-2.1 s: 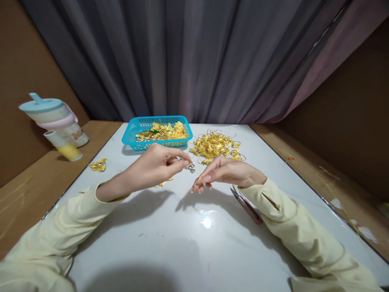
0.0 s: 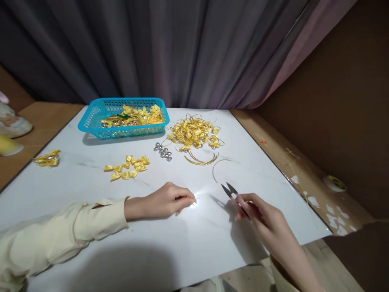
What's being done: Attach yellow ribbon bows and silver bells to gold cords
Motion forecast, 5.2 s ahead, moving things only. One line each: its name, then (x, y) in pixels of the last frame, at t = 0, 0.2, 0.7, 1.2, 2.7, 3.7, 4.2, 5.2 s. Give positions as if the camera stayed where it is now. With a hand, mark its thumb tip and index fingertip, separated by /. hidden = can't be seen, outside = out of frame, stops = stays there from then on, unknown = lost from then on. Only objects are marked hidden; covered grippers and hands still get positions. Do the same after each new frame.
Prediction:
pink-handled thread snips: (238, 200) (230, 204) (205, 211) (202, 210) (251, 192) (252, 196) stops
thin gold cord: (196, 201) (196, 203) (198, 204) (197, 205) (198, 204) (196, 216) (199, 225) (177, 246)
yellow ribbon bow: (113, 169) (113, 169) (113, 169) (113, 169) (113, 169) (113, 169) (113, 169) (118, 162)
left hand: (193, 201)/(194, 207) (194, 202)/(195, 208) (193, 203)/(199, 208) (194, 206)/(196, 215) (195, 200)/(197, 206) (190, 264)/(183, 256) (149, 220)/(160, 216) (115, 168)/(116, 163)
right hand: (240, 200)/(234, 204) (228, 207)/(225, 206) (203, 213)/(201, 217) (202, 212)/(200, 219) (246, 192)/(248, 189) (201, 196)/(197, 190) (218, 195)/(213, 196) unknown

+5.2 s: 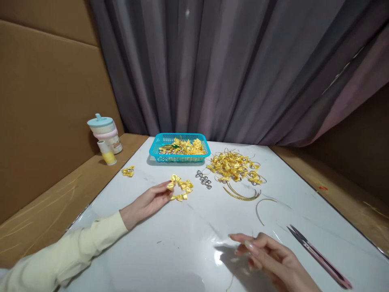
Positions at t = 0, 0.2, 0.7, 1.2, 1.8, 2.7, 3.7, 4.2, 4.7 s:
thin gold cord: (234, 270) (231, 272) (228, 255) (230, 261) (229, 255) (230, 235) (230, 236) (236, 242) (237, 244)
yellow ribbon bow: (174, 182) (195, 188) (214, 206) (213, 221) (215, 219) (217, 213) (211, 205) (212, 209) (214, 210)
left hand: (172, 186)/(173, 182) (194, 191)/(194, 185) (207, 201)/(209, 202) (214, 217)/(211, 224) (211, 219)/(213, 225) (206, 217)/(211, 218) (209, 204)/(206, 207) (208, 205)/(207, 209) (212, 206)/(210, 216)

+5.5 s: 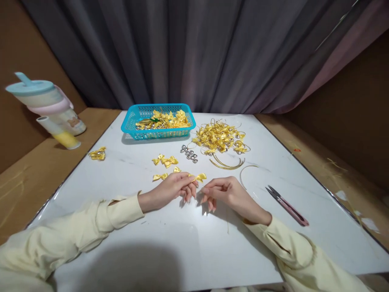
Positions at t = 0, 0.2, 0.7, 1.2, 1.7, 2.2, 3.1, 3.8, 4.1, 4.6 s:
thin gold cord: (226, 217) (227, 218) (227, 219) (227, 219) (228, 219) (228, 220) (229, 222) (229, 223) (229, 224) (198, 187)
left hand: (197, 176)/(197, 187) (198, 178)/(196, 189) (197, 179)/(196, 189) (194, 178)/(194, 186) (196, 179)/(194, 189) (197, 181)/(192, 191) (196, 179)/(194, 189) (198, 188)/(195, 197) (197, 185)/(195, 189) (195, 185)/(197, 188)

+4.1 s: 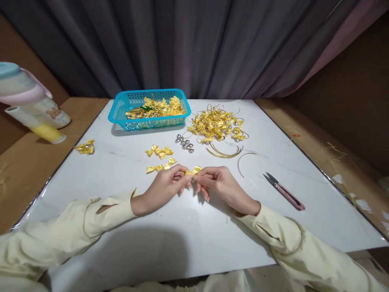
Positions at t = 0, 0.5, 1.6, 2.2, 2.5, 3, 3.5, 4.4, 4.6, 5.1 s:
thin gold cord: (226, 213) (193, 178) hidden (192, 170) (189, 163) (204, 199) (213, 152) (205, 172) (193, 173) (194, 173)
yellow ribbon bow: (193, 171) (193, 171) (193, 169) (197, 185) (195, 177) (196, 177) (195, 179) (189, 178) (189, 177) (190, 172)
left hand: (193, 176)/(191, 180) (191, 176)/(193, 179) (195, 172)/(199, 177) (199, 182)/(200, 188) (195, 173)/(198, 183) (193, 172)/(197, 181) (196, 179)/(194, 190) (188, 170)/(192, 168) (187, 170)/(191, 169) (188, 164)/(190, 170)
right hand: (193, 177)/(196, 187) (191, 178)/(193, 188) (198, 179)/(201, 171) (195, 173)/(197, 156) (196, 159)/(201, 149) (188, 165)/(197, 183) (228, 119)/(233, 137) (209, 151)/(204, 148) (198, 178)/(194, 177) (192, 173)/(191, 182)

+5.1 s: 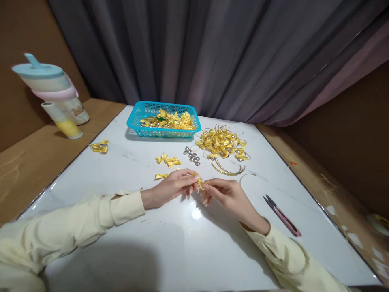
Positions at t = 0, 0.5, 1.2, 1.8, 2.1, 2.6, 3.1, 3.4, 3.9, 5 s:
pink-handled thread snips: (282, 216) (269, 203) (254, 188) (219, 181) (222, 180) (223, 187) (215, 195) stops
thin gold cord: (204, 186) (204, 192) (204, 192) (205, 195) (205, 196) (206, 196) hidden hidden hidden hidden
yellow ribbon bow: (200, 184) (198, 190) (197, 194) (201, 193) (201, 192) (202, 193) (201, 196) stops
left hand: (200, 176)/(199, 182) (199, 182)/(196, 191) (202, 186)/(197, 189) (202, 188)/(201, 188) (203, 187)/(201, 188) (203, 188)/(202, 188) (203, 189)/(201, 189) stops
right hand: (202, 185)/(199, 194) (258, 194)/(261, 190) (260, 189)/(258, 188) (222, 180)/(219, 187) (221, 182)/(217, 188) (218, 196)/(223, 189) (213, 202)/(219, 201) (213, 202)/(215, 201) (213, 203)/(216, 203) (212, 203)/(212, 198)

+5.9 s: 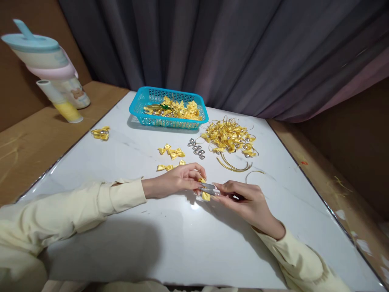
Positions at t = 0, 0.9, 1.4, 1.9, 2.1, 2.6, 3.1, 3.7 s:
pink-handled thread snips: (218, 191) (218, 191) (218, 192) (251, 175) (263, 185) (279, 198) (279, 198) hidden
thin gold cord: hidden hidden hidden (211, 192) (211, 191) (213, 193) (214, 182) (227, 174)
left hand: (203, 185)/(204, 180) (204, 185)/(204, 179) (204, 186)/(204, 180) (206, 185)/(208, 182) (205, 183)/(205, 182) (201, 181)/(202, 185) (211, 189)/(206, 181) (208, 191)/(205, 194)
right hand: (216, 197)/(218, 195) (214, 196)/(214, 194) (215, 195)/(215, 193) (247, 180)/(250, 179) (259, 186)/(264, 189) (214, 204)/(208, 180) (219, 174)/(212, 175) (253, 148)/(248, 148)

